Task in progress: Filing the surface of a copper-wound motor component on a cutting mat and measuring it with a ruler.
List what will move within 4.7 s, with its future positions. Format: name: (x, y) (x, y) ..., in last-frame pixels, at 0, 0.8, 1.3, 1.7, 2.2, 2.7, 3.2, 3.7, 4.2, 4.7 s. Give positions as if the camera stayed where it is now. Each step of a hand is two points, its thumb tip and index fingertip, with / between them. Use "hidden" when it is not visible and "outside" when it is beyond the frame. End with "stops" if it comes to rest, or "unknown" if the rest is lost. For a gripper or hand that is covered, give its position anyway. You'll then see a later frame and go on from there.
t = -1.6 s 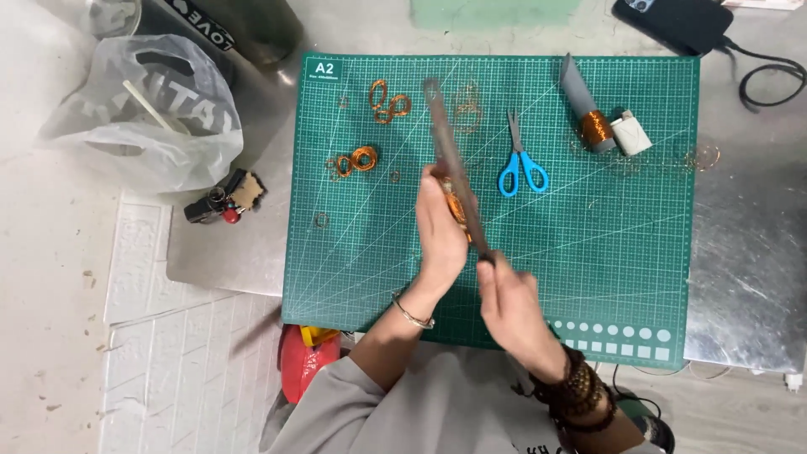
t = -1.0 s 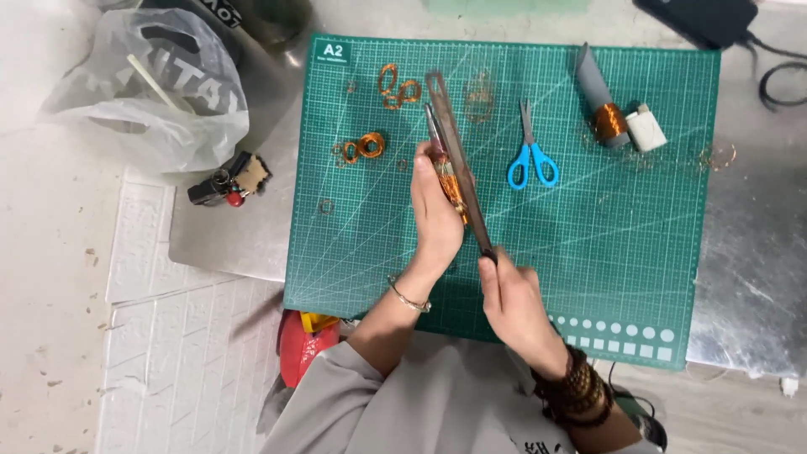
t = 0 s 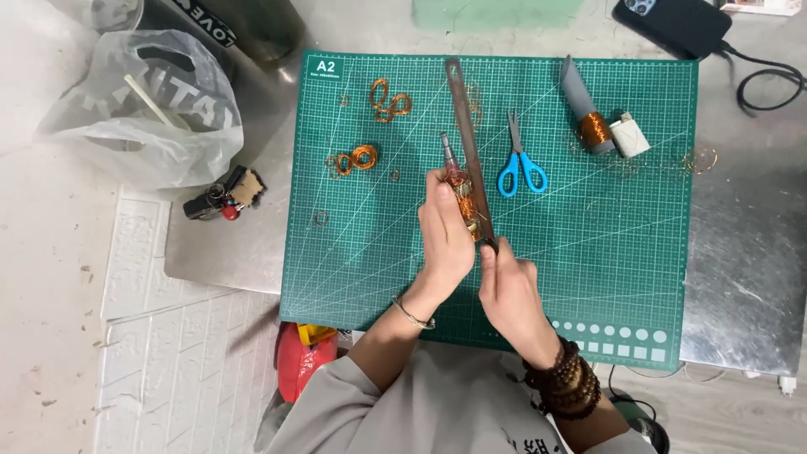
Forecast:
copper-wound motor armature: (462, 193) (459, 195) (449, 188) (456, 198) (459, 201) (458, 206) (456, 198) (467, 201) (461, 204) (491, 238)
long flat metal file: (470, 155) (474, 162) (465, 171) (465, 159) (471, 156) (469, 168) (475, 169) (482, 166) (475, 165) (495, 153)
left hand: (432, 187)/(466, 184) (421, 187)/(461, 186) (416, 178)/(458, 177) (420, 191)/(464, 187) (423, 190)/(469, 189) (429, 195)/(472, 192) (426, 186)/(469, 175) (435, 193)/(481, 183) (431, 193)/(473, 189) (462, 219)/(495, 229)
right hand: (489, 250)/(484, 273) (489, 253)/(476, 279) (484, 259)/(476, 285) (485, 254)/(476, 282) (486, 255)/(478, 279) (492, 255)/(483, 279) (493, 263)/(481, 290) (496, 262)/(489, 288) (491, 256)/(482, 283) (517, 239)/(500, 270)

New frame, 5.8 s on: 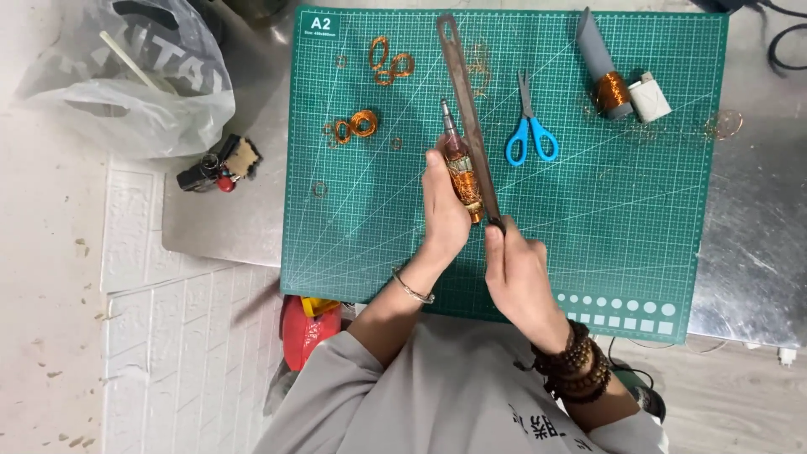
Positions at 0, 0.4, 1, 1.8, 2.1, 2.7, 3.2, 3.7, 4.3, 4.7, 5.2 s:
copper-wound motor armature: (462, 168) (423, 138) (441, 153) (444, 159) (448, 165) (450, 177) (461, 177) (461, 173) (458, 171) (478, 171) (437, 145)
long flat metal file: (470, 125) (462, 166) (467, 154) (464, 144) (469, 142) (453, 150) (466, 134) (470, 128) (476, 139) (521, 118) (507, 164)
left hand: (427, 154)/(474, 147) (394, 131)/(431, 107) (412, 137)/(463, 143) (416, 145)/(460, 152) (425, 148)/(465, 157) (416, 156)/(460, 178) (428, 158)/(471, 183) (428, 158)/(469, 182) (424, 157)/(465, 168) (442, 154)/(486, 166) (402, 127)/(448, 141)
right hand: (496, 227)/(487, 258) (488, 246)/(484, 271) (494, 240)/(484, 267) (488, 234)/(480, 268) (491, 233)/(479, 266) (491, 236)/(486, 265) (495, 224)/(488, 250) (494, 224)/(484, 252) (499, 237)/(488, 270) (524, 231)/(506, 268) (517, 260)/(503, 285)

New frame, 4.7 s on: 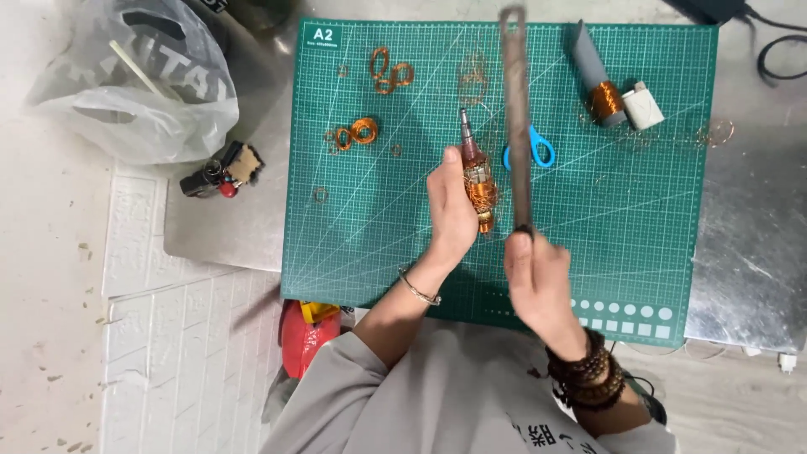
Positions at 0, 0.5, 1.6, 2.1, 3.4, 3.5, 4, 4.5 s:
copper-wound motor armature: (477, 175) (437, 149) (447, 149) (441, 144) (456, 163) (463, 172) (459, 173) (447, 172)
long flat metal file: (518, 124) (506, 169) (506, 129) (472, 165) (473, 140) (476, 130) (480, 126) (461, 144)
left hand: (441, 159)/(485, 171) (402, 132)/(447, 146) (412, 125)/(454, 138) (410, 132)/(460, 143) (429, 142)/(475, 155) (436, 146)/(478, 162) (434, 143)/(474, 163) (435, 137)/(462, 152)
right hand: (522, 233)/(505, 271) (516, 262)/(502, 287) (506, 238)/(496, 261) (496, 248)/(488, 275) (487, 230)/(480, 263) (489, 225)/(481, 258) (487, 228)/(477, 266) (486, 232)/(478, 270)

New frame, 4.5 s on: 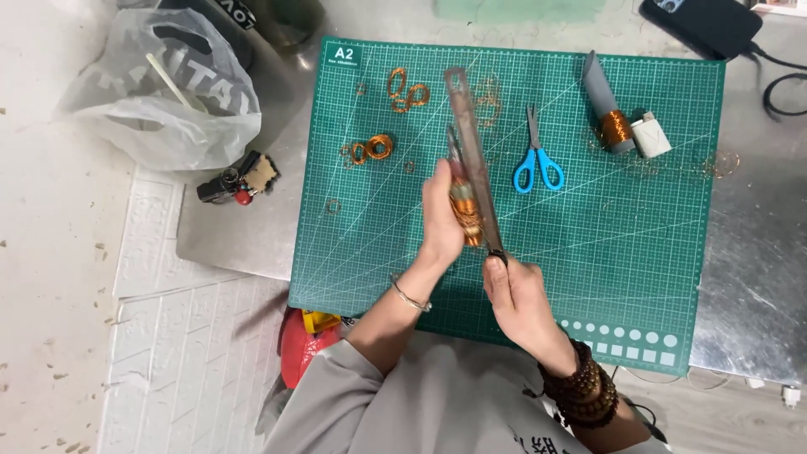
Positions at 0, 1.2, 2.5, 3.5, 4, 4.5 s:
copper-wound motor armature: (462, 192) (459, 190) (454, 195) (427, 182) (463, 206) (469, 204)
long flat metal file: (475, 165) (478, 156) (466, 163) (456, 198) (471, 168) (477, 158)
left hand: (451, 158)/(476, 173) (440, 159)/(473, 178) (432, 165)/(469, 189) (412, 157)/(442, 168) (443, 178)/(466, 198) (436, 183)/(476, 193)
right hand: (496, 252)/(487, 289) (492, 248)/(483, 279) (494, 253)/(487, 285) (485, 271)/(479, 283) (498, 250)/(485, 271) (498, 252)/(487, 280)

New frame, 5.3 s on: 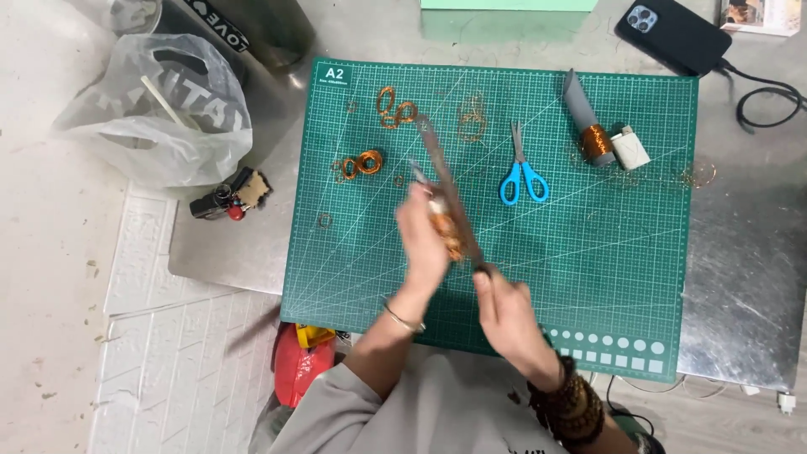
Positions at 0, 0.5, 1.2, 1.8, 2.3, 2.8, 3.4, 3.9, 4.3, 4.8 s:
copper-wound motor armature: (439, 212) (448, 210) (458, 216) (452, 215) (460, 221) (469, 229) (466, 228) (467, 223) (466, 232) (471, 226)
long flat metal file: (451, 195) (459, 192) (472, 192) (467, 193) (466, 189) (478, 174) (476, 175) (484, 170) (476, 176) (487, 165)
left hand: (421, 192)/(448, 209) (422, 188)/(458, 203) (433, 194)/(474, 205) (436, 194)/(469, 213) (444, 199)/(480, 229) (447, 210)/(481, 225) (437, 208)/(470, 226) (440, 199)/(478, 224) (444, 206)/(487, 228) (445, 205)/(476, 239)
right hand: (480, 278)/(474, 288) (490, 271)/(482, 295) (488, 272)/(480, 302) (483, 279)/(482, 304) (491, 269)/(482, 304) (495, 263)/(482, 295) stops

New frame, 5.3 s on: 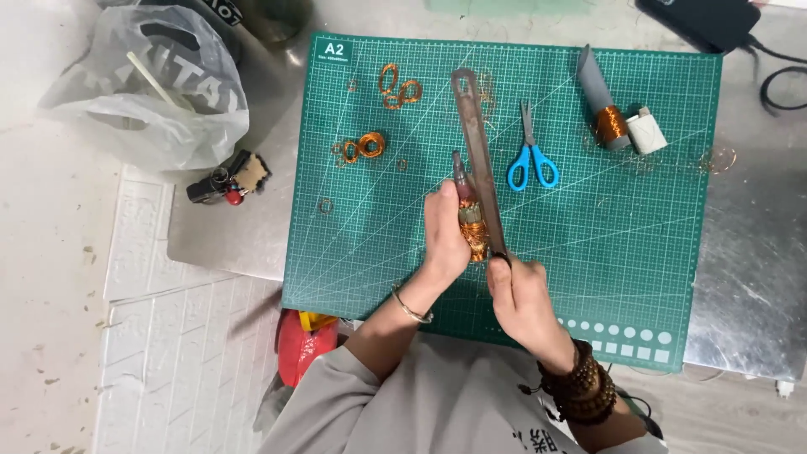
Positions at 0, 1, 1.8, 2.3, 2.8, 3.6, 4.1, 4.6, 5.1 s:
copper-wound motor armature: (469, 214) (473, 221) (481, 220) (454, 195) (468, 198) (462, 210) (465, 214) (468, 215) (483, 223)
long flat metal file: (482, 166) (478, 163) (481, 146) (557, 136) (489, 171) (464, 166) (471, 164) (476, 169) (488, 145)
left hand: (448, 190)/(490, 207) (450, 192)/(484, 220) (450, 197)/(485, 221) (426, 162)/(476, 185) (449, 172)/(482, 194) (445, 182)/(473, 217) (442, 188)/(471, 220) (450, 188)/(478, 221) (456, 197)/(495, 224)
right hand: (502, 256)/(494, 293) (501, 250)/(496, 283) (505, 246)/(502, 273) (551, 255)/(529, 223) (497, 279)/(512, 223) (485, 275)/(497, 224) (485, 273)/(495, 226) (489, 272)/(502, 224) (504, 256)/(511, 205)

